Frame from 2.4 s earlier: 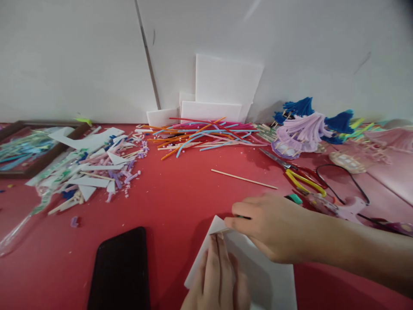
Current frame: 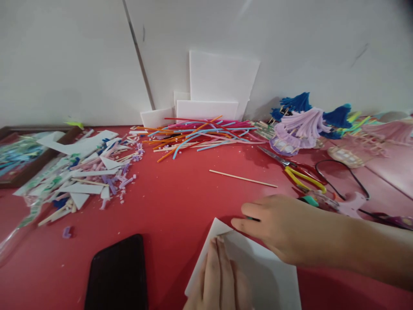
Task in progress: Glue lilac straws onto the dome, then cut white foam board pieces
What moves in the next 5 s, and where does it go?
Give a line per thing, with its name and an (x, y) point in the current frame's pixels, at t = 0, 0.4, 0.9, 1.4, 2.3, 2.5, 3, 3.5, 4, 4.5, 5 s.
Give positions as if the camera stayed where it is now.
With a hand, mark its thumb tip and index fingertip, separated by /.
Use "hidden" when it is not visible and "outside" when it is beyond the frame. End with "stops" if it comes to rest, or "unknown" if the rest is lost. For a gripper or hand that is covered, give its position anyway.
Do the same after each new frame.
green and black utility knife: (270, 214) (272, 213) (277, 212) (280, 212) (286, 213) (288, 212) (289, 211) (287, 210) (283, 210) (249, 195) (254, 197)
right hand: (258, 236)/(236, 229) (259, 233)/(236, 227) (265, 230)/(241, 226) (268, 232)/(245, 226) (266, 234)/(246, 229) (267, 236)/(245, 230) (265, 231)/(249, 231) (265, 231)/(250, 232) (272, 226)/(247, 226) (252, 200)/(227, 185) (240, 237)/(223, 234)

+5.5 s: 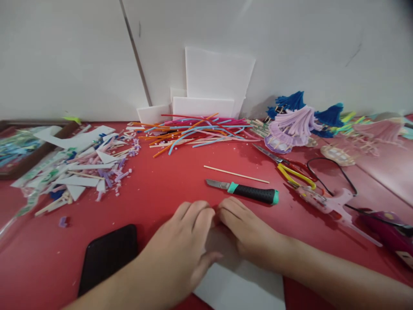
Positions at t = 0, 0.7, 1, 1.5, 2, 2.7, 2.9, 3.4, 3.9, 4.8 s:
white foam board sheet: (234, 263) (229, 253) (231, 260) stops
left hand: (213, 249)/(213, 215) (203, 253)/(208, 197) (194, 202)/(195, 202) (189, 194)/(189, 186) (188, 211)/(201, 207) (196, 206)/(199, 207) (195, 206)/(198, 208) (202, 215)/(197, 221) (199, 209)/(194, 219) (201, 211)/(187, 223)
right hand: (224, 223)/(218, 230) (228, 221)/(218, 223) (224, 221)/(217, 224) (225, 230)/(215, 227) (224, 227)/(219, 231) (226, 225)/(220, 229) (226, 227)/(220, 230) (222, 226)/(215, 230) (219, 225)/(211, 226) (225, 226)/(218, 232)

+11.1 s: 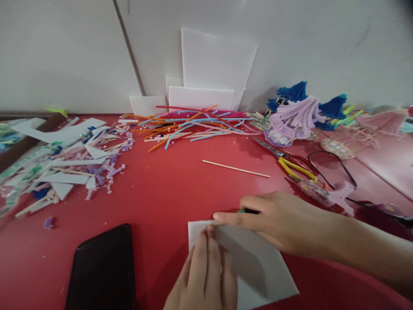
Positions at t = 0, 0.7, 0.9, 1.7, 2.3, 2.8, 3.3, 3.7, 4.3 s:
green and black utility knife: (252, 212) (250, 210) (249, 211) (256, 212) (264, 210) (270, 201) (232, 185) (237, 189) (237, 189)
white foam board sheet: (237, 263) (237, 264) (235, 264) (236, 264) (236, 264) (236, 263) (236, 263) (241, 275) (232, 258)
short wooden stick: (214, 225) (213, 226) (212, 225) (214, 225) (215, 224) (216, 229) (217, 233) (218, 220) (219, 202)
right hand: (250, 220)/(217, 218) (256, 219)/(217, 224) (257, 220)/(216, 224) (266, 218)/(226, 224) (281, 215)/(233, 222) (274, 209)/(236, 209) (229, 194)/(217, 189) (218, 237)/(220, 237) (230, 202)/(227, 207)

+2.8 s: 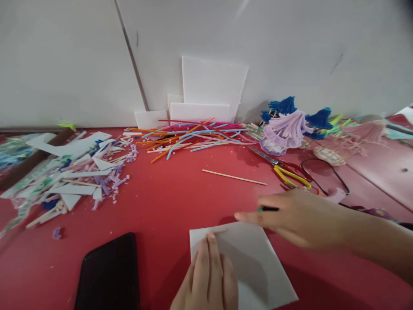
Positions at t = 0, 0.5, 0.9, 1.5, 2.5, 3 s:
green and black utility knife: (268, 208) (231, 192) (237, 197) stops
white foam board sheet: (237, 270) (237, 270) (241, 280) (233, 265) (232, 253) (231, 265)
short wooden stick: (218, 236) (219, 241) (219, 228) (220, 209) (240, 188) (240, 188)
long wooden skewer: (234, 177) (234, 177) (234, 177) (234, 177) (233, 177) (240, 163)
right hand: (272, 216)/(235, 216) (229, 202)/(217, 197) (220, 244)/(222, 244) (230, 209)/(227, 215) (251, 176)/(246, 176) (260, 172)/(257, 174)

